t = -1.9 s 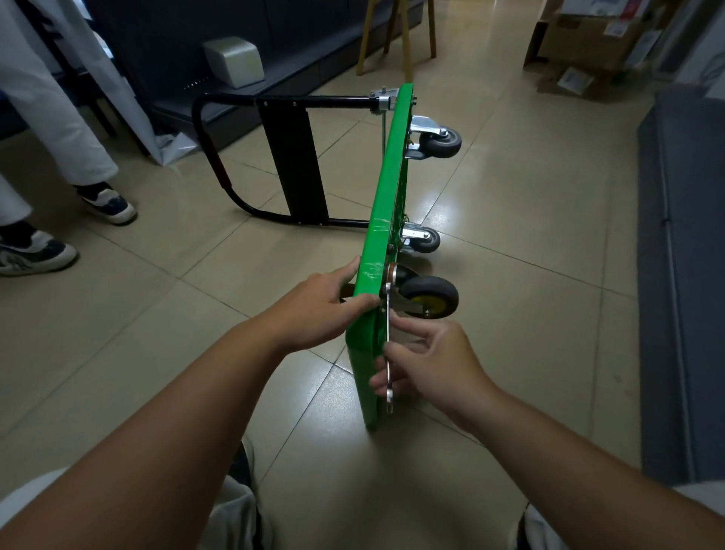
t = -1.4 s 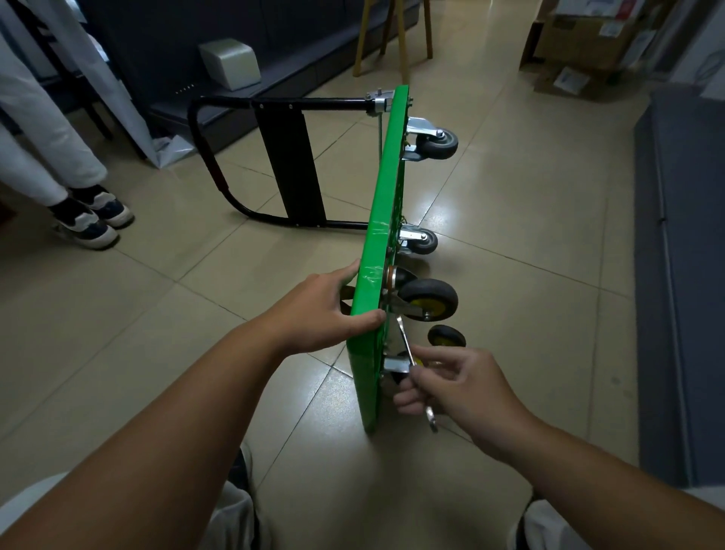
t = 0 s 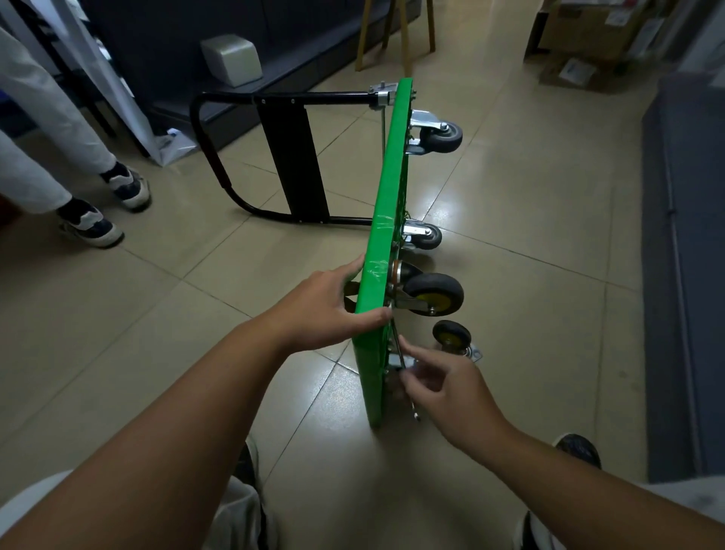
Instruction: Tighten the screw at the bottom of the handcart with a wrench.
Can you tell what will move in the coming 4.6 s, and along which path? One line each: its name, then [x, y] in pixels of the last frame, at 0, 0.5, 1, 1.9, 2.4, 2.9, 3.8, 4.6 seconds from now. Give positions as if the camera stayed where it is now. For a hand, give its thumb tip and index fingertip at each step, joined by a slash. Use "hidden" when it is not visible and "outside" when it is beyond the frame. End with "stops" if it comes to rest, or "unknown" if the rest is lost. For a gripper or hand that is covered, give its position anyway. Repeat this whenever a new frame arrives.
silver wrench: [403, 366] [427, 310] [400, 315] [419, 371] [411, 349] hidden hidden hidden
left hand: [395, 314]/[376, 248] [395, 313]/[378, 248] [365, 287]/[379, 246] [399, 320]/[374, 241] [397, 311]/[368, 242] stops
right hand: [407, 378]/[401, 332] [413, 302]/[410, 310] [388, 302]/[382, 309] [421, 377]/[417, 359] [399, 331]/[396, 332] [390, 333]/[377, 326] [398, 332]/[382, 344] [402, 326]/[383, 335]

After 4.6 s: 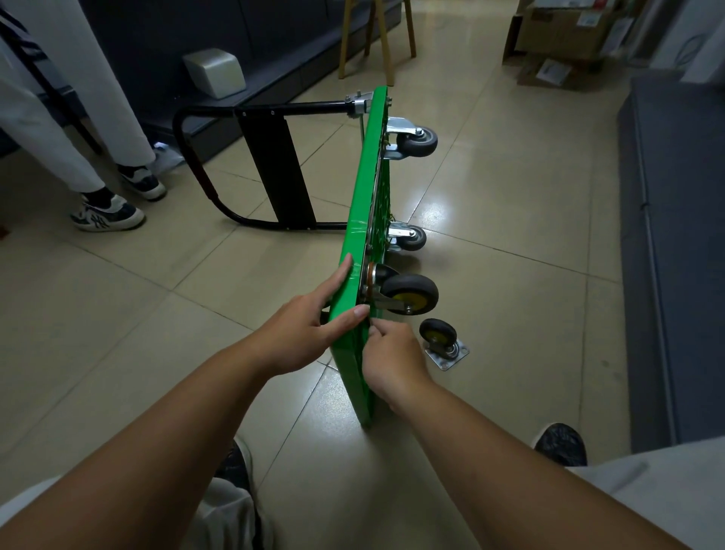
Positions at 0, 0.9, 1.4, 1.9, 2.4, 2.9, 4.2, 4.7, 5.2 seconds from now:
silver wrench: hidden hidden [391, 359] [393, 345] [385, 337] hidden [378, 376] [391, 367] [386, 344]
left hand: [368, 311]/[353, 248] [364, 311]/[351, 245] [367, 314]/[355, 248] [345, 283]/[354, 251] [344, 291]/[356, 253] [366, 331]/[351, 249] [364, 307]/[350, 245] [365, 315]/[352, 248] [360, 316]/[351, 243]
right hand: [377, 326]/[360, 335] [370, 365]/[378, 318] [397, 365]/[383, 343] [377, 322]/[370, 330] [372, 318]/[360, 328] [373, 349]/[365, 329] [369, 344]/[360, 330] [390, 371]/[381, 350] [373, 324]/[366, 328]

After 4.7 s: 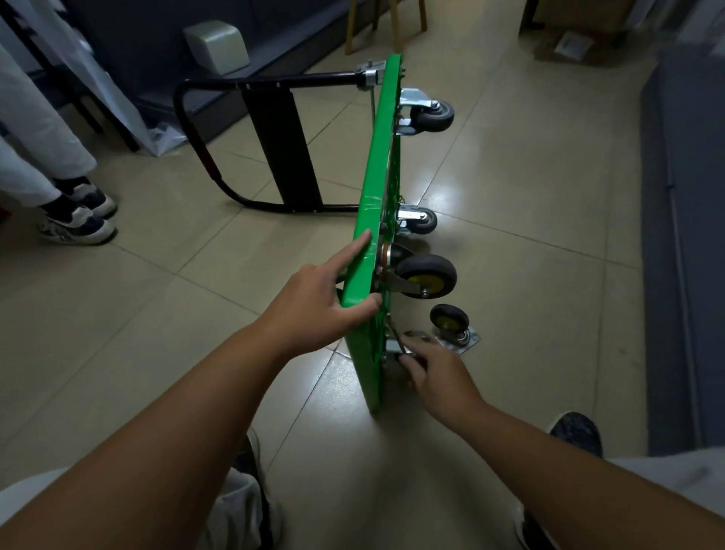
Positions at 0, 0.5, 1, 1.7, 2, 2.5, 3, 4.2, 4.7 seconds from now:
silver wrench: [406, 353] [403, 328] [381, 333] [393, 337] [409, 355] [407, 329] [393, 345] [407, 333] [390, 346]
left hand: [381, 297]/[367, 224] [376, 297]/[366, 219] [365, 259]/[369, 222] [380, 291]/[370, 223] [380, 289]/[371, 223] [379, 282]/[373, 222] [383, 289]/[371, 224] [375, 282]/[368, 226] [382, 281]/[370, 225]
right hand: [404, 356]/[395, 334] [389, 307]/[381, 310] [373, 306]/[366, 307] [390, 336]/[384, 311] [403, 348]/[400, 324] [391, 309]/[385, 312] [383, 336]/[380, 319] [392, 314]/[389, 309] [380, 324]/[376, 318]

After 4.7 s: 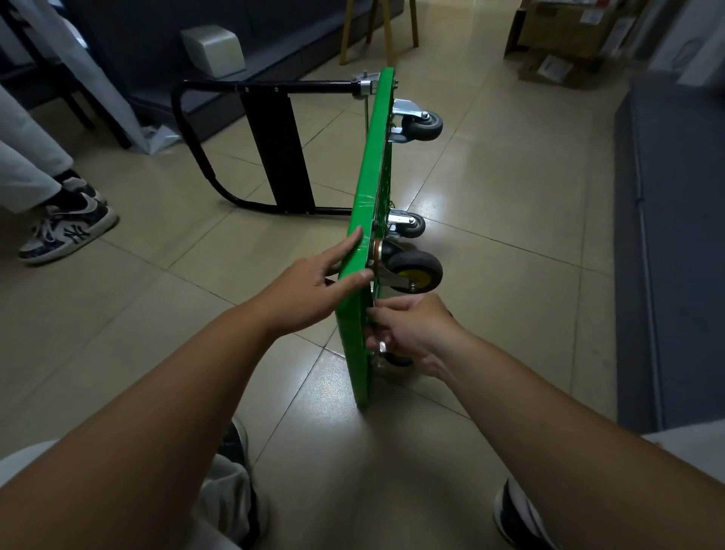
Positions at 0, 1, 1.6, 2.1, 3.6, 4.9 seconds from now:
silver wrench: [379, 333] [406, 363] [384, 317] [376, 347] [368, 334] [386, 330]
left hand: [374, 269]/[364, 220] [366, 296]/[362, 221] stops
right hand: [370, 313]/[367, 307] [398, 366]/[391, 357] [371, 300]/[369, 300] [368, 329]/[362, 308] [364, 305]/[357, 302] [379, 312]/[378, 307]

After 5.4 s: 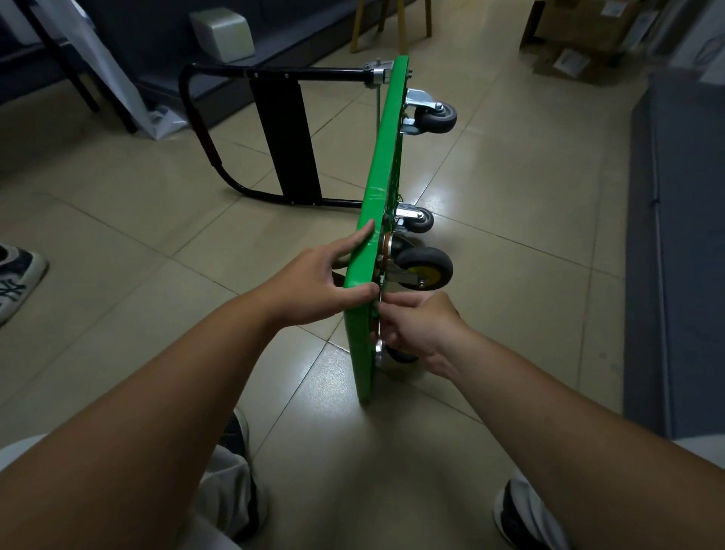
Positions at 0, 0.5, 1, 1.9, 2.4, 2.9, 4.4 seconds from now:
silver wrench: [379, 329] [383, 330] [410, 336] [385, 320] [388, 340] [395, 330] hidden
right hand: [380, 307]/[376, 298] [382, 327]/[378, 301] [404, 335]/[403, 317] [376, 300]/[373, 295] [383, 326]/[381, 296] [395, 342]/[392, 337] [380, 320]/[378, 293]

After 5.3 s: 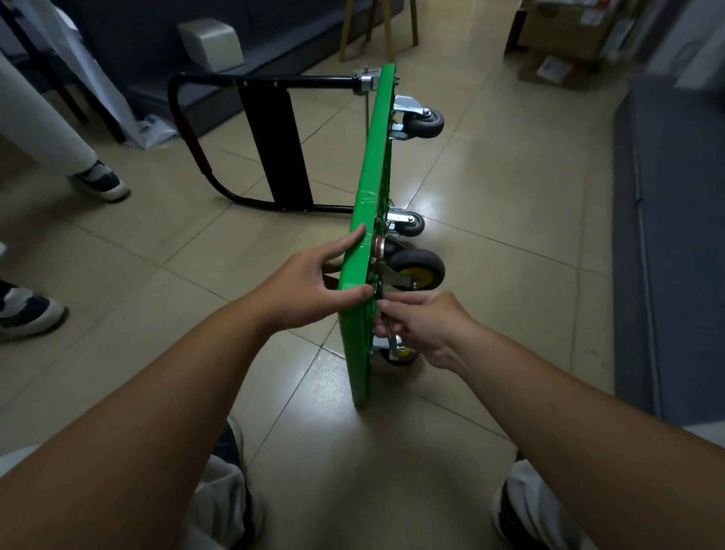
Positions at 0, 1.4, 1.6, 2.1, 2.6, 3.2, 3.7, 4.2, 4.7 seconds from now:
silver wrench: [387, 324] [402, 347] [391, 330] [379, 320] [378, 314] [378, 344] [413, 362] [389, 327] [374, 317]
right hand: [381, 307]/[381, 301] [395, 339]/[394, 324] [383, 313]/[382, 306] [372, 299]/[367, 302] [368, 293]/[364, 299] [371, 324]/[367, 304] [399, 358]/[399, 351] [383, 311]/[387, 303] [367, 295]/[363, 296]

